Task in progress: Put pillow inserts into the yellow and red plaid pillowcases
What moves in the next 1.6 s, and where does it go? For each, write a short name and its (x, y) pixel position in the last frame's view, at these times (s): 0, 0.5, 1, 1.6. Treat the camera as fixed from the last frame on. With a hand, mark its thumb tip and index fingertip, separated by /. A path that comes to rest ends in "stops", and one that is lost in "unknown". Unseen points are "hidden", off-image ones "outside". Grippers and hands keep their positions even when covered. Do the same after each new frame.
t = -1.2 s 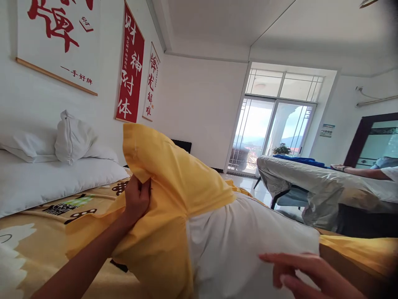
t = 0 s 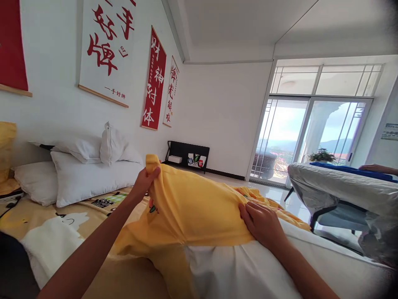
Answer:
yellow pillowcase: (182, 216) (188, 219) (186, 224) (183, 216)
white pillow insert: (239, 264) (243, 256) (237, 256) (242, 258)
left hand: (163, 168)/(161, 174) (164, 183)/(164, 186) (166, 210)/(162, 210) (160, 172)/(159, 181)
right hand: (238, 205)/(244, 220) (220, 181)/(211, 180) (183, 192)/(182, 189) (203, 173)/(204, 179)

